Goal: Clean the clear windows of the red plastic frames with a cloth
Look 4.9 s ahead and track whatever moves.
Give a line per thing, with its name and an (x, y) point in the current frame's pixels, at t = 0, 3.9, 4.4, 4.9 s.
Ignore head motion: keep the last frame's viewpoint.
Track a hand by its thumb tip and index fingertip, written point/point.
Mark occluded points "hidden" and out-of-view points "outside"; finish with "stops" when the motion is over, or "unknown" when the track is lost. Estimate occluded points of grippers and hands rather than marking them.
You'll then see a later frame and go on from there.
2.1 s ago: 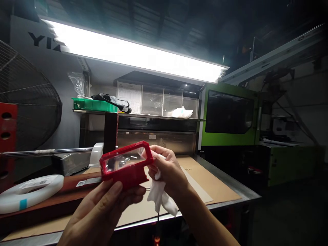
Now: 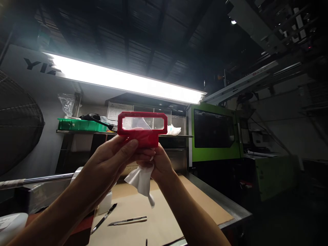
red plastic frame with clear window: (142, 128) hidden hidden (101, 137)
white cloth: (141, 179) (124, 199) (122, 196) (157, 137)
right hand: (143, 140)/(149, 148) (113, 190)/(111, 194) (112, 188)/(113, 190) (153, 142)/(147, 142)

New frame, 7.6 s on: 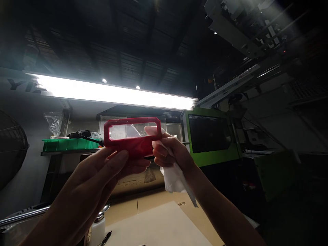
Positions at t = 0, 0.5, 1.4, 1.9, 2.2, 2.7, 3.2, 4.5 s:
red plastic frame with clear window: (132, 136) (132, 136) (130, 139) (131, 140) (125, 140) (127, 137) (125, 142) (133, 148)
white cloth: (174, 174) (173, 175) (169, 178) (167, 180) (169, 177) (143, 192) (136, 171) (176, 188)
left hand: (132, 152)/(136, 146) (132, 151)/(136, 147) (129, 152)/(134, 147) (132, 154)/(135, 148) (126, 150)/(131, 146) (126, 154)/(127, 151) (121, 159)/(124, 149) (126, 164)/(130, 158)
right hand: (159, 141)/(147, 131) (164, 139)/(157, 135) (165, 142)/(167, 145) (163, 142)/(157, 136) (170, 141)/(171, 145) (141, 203)/(136, 208) (148, 177)/(138, 174) (174, 156)/(173, 162)

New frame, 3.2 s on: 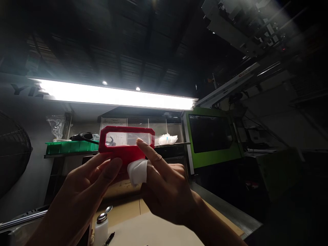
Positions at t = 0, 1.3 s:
red plastic frame with clear window: (127, 143) (134, 150)
white cloth: (138, 172) (177, 187)
left hand: (123, 160)/(125, 151) (127, 165)/(132, 159)
right hand: (149, 177)/(139, 175) (174, 157)/(174, 163)

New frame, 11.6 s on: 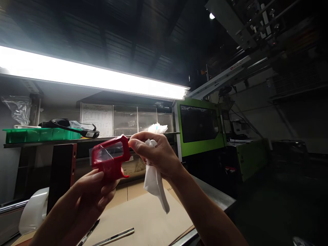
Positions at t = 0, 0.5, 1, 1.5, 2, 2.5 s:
red plastic frame with clear window: (111, 157) (112, 163) (110, 137) (87, 113) (70, 111) (70, 115)
white cloth: (154, 178) (157, 182) (136, 182) (115, 174) (99, 181) (110, 172)
left hand: (110, 175)/(111, 172) (111, 175)/(112, 173) (108, 152)/(111, 154) (85, 127)/(98, 124) (66, 124)/(86, 123) (63, 133)/(74, 113)
right hand: (125, 147)/(130, 146) (129, 142)/(134, 152) (125, 141)/(135, 149) (100, 125)/(112, 139) (83, 127)/(101, 139) (82, 133)/(99, 138)

